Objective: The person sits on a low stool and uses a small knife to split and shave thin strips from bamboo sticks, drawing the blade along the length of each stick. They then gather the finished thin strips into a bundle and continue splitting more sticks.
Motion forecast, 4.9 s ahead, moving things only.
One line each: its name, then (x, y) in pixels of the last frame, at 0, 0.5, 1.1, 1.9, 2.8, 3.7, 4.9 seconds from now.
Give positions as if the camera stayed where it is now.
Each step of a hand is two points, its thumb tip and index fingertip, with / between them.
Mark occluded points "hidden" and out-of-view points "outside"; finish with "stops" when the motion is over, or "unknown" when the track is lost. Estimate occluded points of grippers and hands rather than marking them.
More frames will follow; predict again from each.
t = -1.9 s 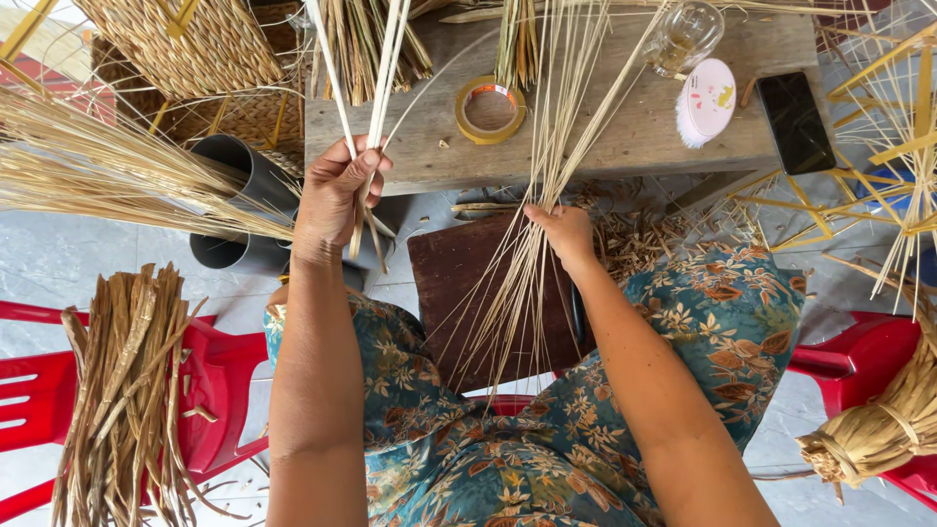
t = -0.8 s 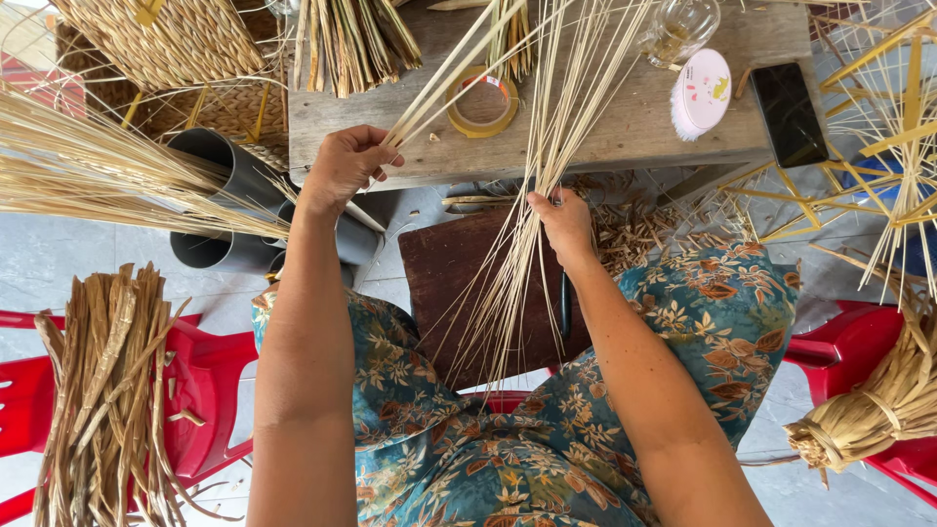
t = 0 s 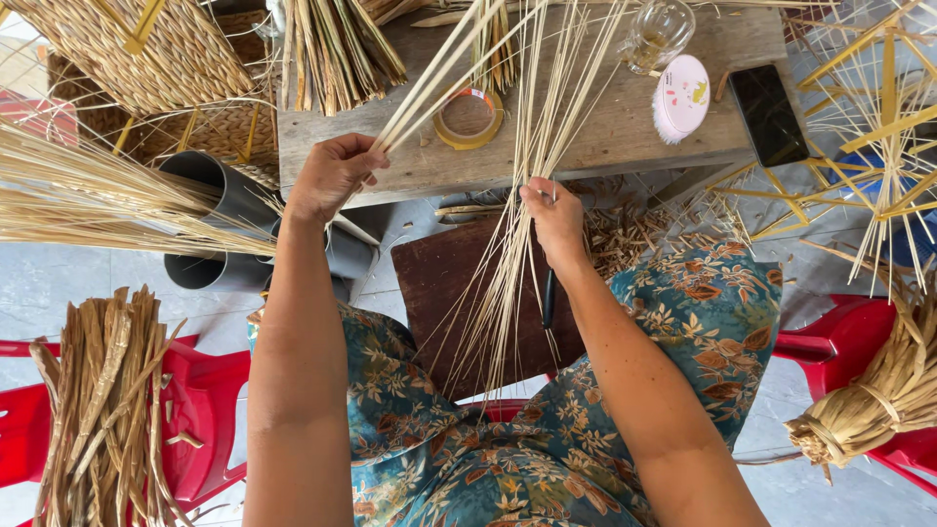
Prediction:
small black-handled knife: (550, 275) (586, 177) (621, 222) (638, 231) (634, 230) (700, 208) (584, 284)
bunch of flat bamboo sticks: (436, 76) (500, 95) (437, 71) (425, 97) (446, 78) (396, 165) (396, 165)
long bamboo stick: hidden (574, 93) (640, 129) (658, 143) (651, 141) (707, 127) (219, 156)
left hand: (386, 154)/(387, 151) (401, 182)/(406, 179) (367, 134)/(371, 126) (371, 122)/(378, 124) (369, 124)/(378, 115) (498, 267)/(518, 251) (246, 185)/(241, 196)
right hand: (520, 182)/(533, 173) (600, 72)/(578, 80) (622, 141)/(605, 143) (659, 140)/(639, 146) (653, 142)/(640, 145) (740, 103)/(727, 122) (561, 207)/(544, 214)

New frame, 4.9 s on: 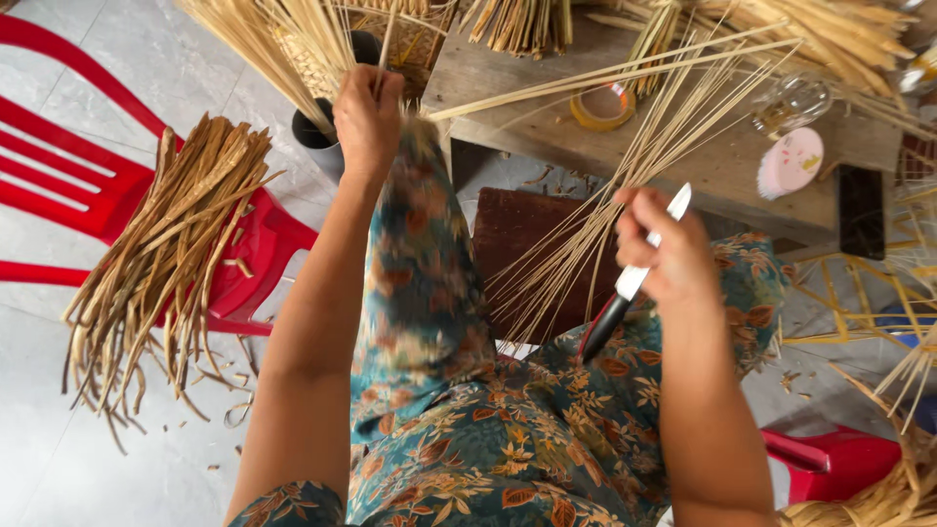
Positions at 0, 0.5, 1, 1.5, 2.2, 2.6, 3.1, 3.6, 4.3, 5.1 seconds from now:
small black-handled knife: (635, 274) (562, 329) (622, 311) (579, 333) (553, 374) (553, 377) (563, 384) (564, 380) (563, 376) (585, 352)
long bamboo stick: (388, 37) (285, 232) (391, 345) (399, 334) (388, 296) (396, 291) (400, 290) (400, 287) (407, 298) (427, 302)
left hand: (395, 71)/(385, 78) (357, 248)/(364, 247) (490, 378)/(503, 377) (490, 320)/(501, 302) (495, 340)/(510, 323) (495, 353)/(508, 334) (495, 358)/(506, 341) (503, 358)/(509, 342) (516, 364)/(520, 352) (517, 342)/(532, 321)
right hand: (644, 201)/(625, 203) (575, 312)/(526, 305) (563, 304)/(553, 297) (622, 327)/(534, 268) (569, 375)/(525, 321) (575, 380)/(531, 333) (583, 380)/(537, 345) (587, 384)/(543, 354) (586, 380)/(555, 363) (605, 348)/(580, 323)

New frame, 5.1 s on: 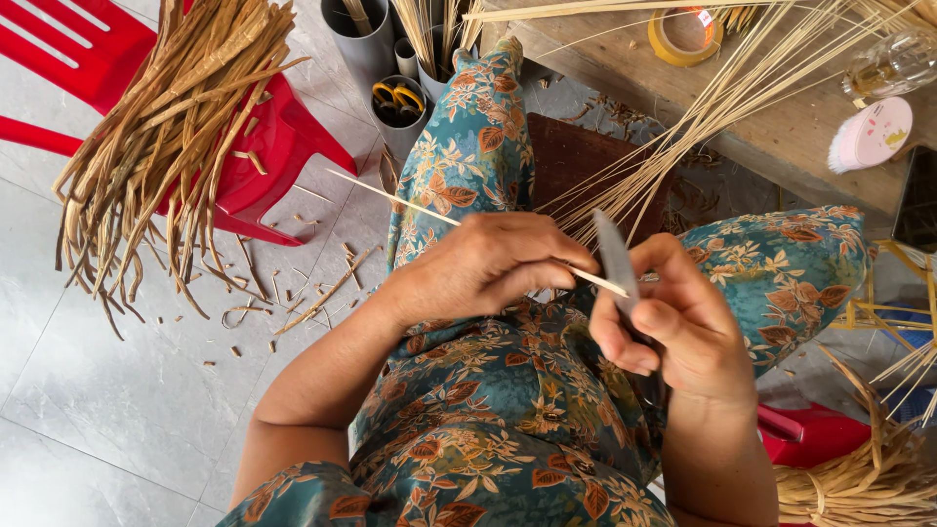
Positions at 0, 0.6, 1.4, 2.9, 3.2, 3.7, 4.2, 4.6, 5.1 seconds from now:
small black-handled knife: (630, 305) (632, 308) (594, 297) (607, 265) (603, 261) (766, 207) (637, 236) (667, 220) (667, 215)
long bamboo stick: (468, 228) (476, 247) (465, 246) (740, 170) (733, 171) (754, 216) (630, 226) (621, 241) (605, 241)
left hand: (562, 285)/(581, 265) (569, 288)/(577, 285) (520, 272)/(520, 267) (566, 290)/(548, 292) (542, 293)/(525, 295) (467, 337)/(453, 349) (585, 251)/(597, 278) (543, 288)/(538, 314) (502, 295)/(507, 323)
right hand: (655, 303)/(629, 274) (661, 319)/(621, 255) (616, 300)/(594, 269) (582, 273)/(626, 251) (587, 264)/(632, 246) (743, 223)/(778, 202) (616, 240)/(648, 209) (643, 233)/(666, 204) (646, 230)/(668, 200)

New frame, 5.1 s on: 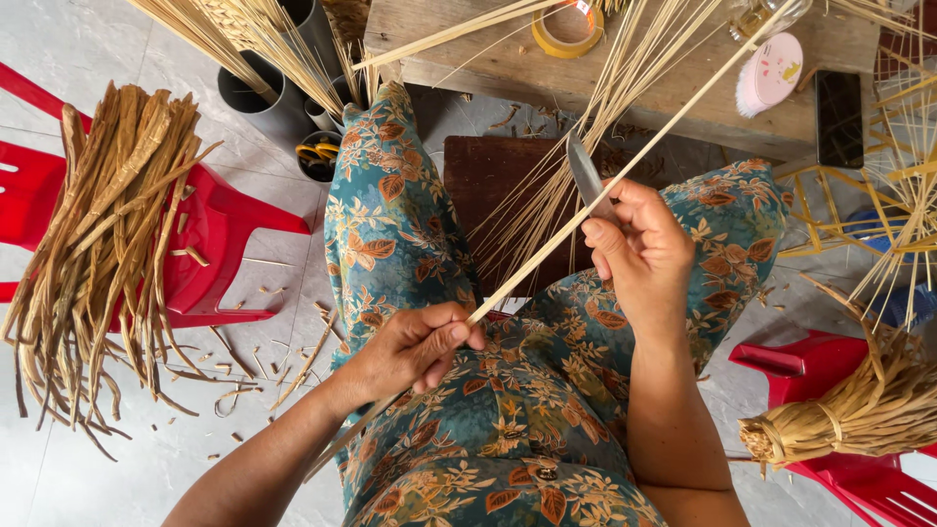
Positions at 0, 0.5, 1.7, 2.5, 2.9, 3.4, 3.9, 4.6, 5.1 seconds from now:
small black-handled knife: (600, 205) (619, 177) (625, 197) (778, 120) (816, 87) (790, 26) (747, 13) outside (696, 58)
long bamboo stick: (549, 246) (533, 274) (505, 252) (639, 199) (686, 127) (647, 86) (616, 72) (577, 104) (498, 98)
thin split bamboo strip: hidden hidden hidden (436, 165) (444, 56) (463, 67) (545, 90) (513, 89) (492, 107)
left hand: (465, 326)/(480, 350) (507, 302)/(514, 327) (492, 281)/(502, 284) (432, 175)/(451, 175) outside outside (579, 100)/(587, 102) (546, 47)/(553, 47) (520, 57)/(533, 54)
right hand: (586, 224)/(597, 190) (588, 225)/(598, 187) (542, 211)/(536, 204) (780, 77)/(758, 78) (885, 24)/(872, 53) outside unknown

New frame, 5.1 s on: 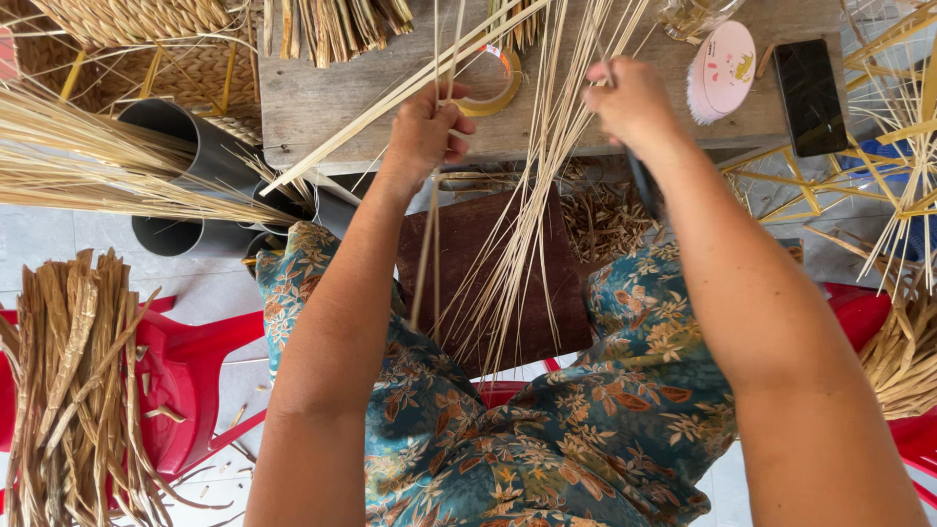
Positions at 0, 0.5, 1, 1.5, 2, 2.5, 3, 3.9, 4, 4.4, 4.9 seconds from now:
small black-handled knife: (630, 146) (647, 90) (634, 80) (638, 91) stops
bundle of thin bamboo strips: (545, 173) (545, 173) (545, 173) (545, 173) (540, 157) (618, 131) (786, 117) (453, 101) (406, 89) (358, 98) (407, 102)
long bamboo stick: (439, 154) (441, 148) (445, 148) (452, 143) (449, 138) (441, 125) (438, 201) stops
thin split bamboo strip: (436, 161) (440, 169) (442, 176) (451, 195) (449, 198) (448, 210) (484, 245) stops
left hand: (451, 105)/(464, 96) (454, 100)/(450, 77) (459, 128)/(432, 57) (467, 134)/(457, 70) (469, 127)/(464, 77) (446, 122)/(438, 54) (546, 147)/(540, 77) (498, 70)/(517, 77) (439, 37)/(467, 50) (327, 21)/(362, 82) (421, 38)/(442, 79)
right hand: (589, 92)/(589, 88) (636, 125)/(659, 111) (622, 84)/(643, 44) (533, 145)/(590, 174) (512, 165)/(507, 176) (617, 102)/(591, 117) (784, 74)/(724, 78) (567, 100)/(566, 51) (553, 141)/(554, 102) (538, 216)/(537, 203) (532, 220)/(532, 216)

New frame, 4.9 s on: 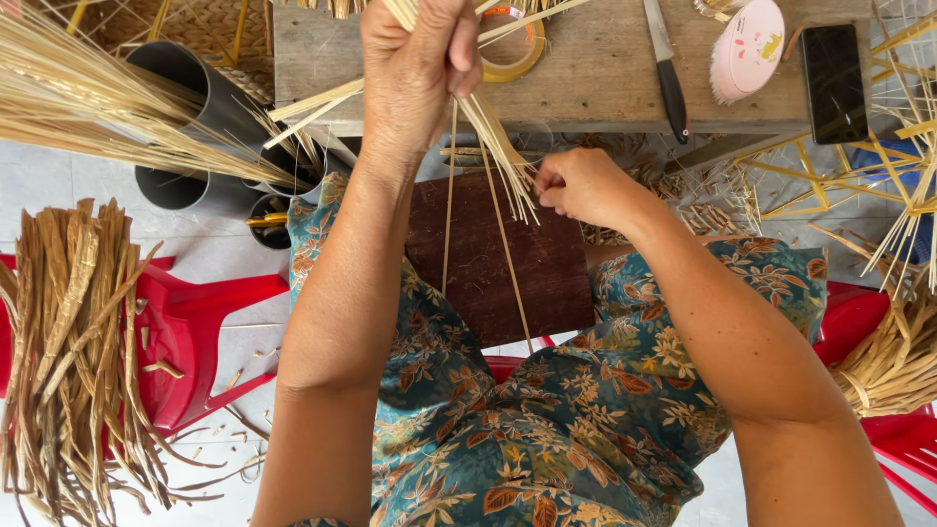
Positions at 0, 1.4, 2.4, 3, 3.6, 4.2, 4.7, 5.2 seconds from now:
bundle of thin bamboo strips: (432, 44) (576, 74) outside (548, 22) (503, 20) (377, 28) (838, 44) (835, 71)
left hand: outside/(463, 34) (620, 99)/(640, 84) (572, 35)/(614, 40) (606, 78)/(625, 50) outside/(565, 26) outside/(338, 0) (612, 171)/(625, 165) (674, 150)/(686, 144)
right hand: (540, 196)/(540, 193) (510, 200)/(518, 164) (491, 195)/(495, 187) (478, 180)/(490, 177) (496, 153)/(507, 153) (519, 165)/(501, 130) outside/(886, 34) outside

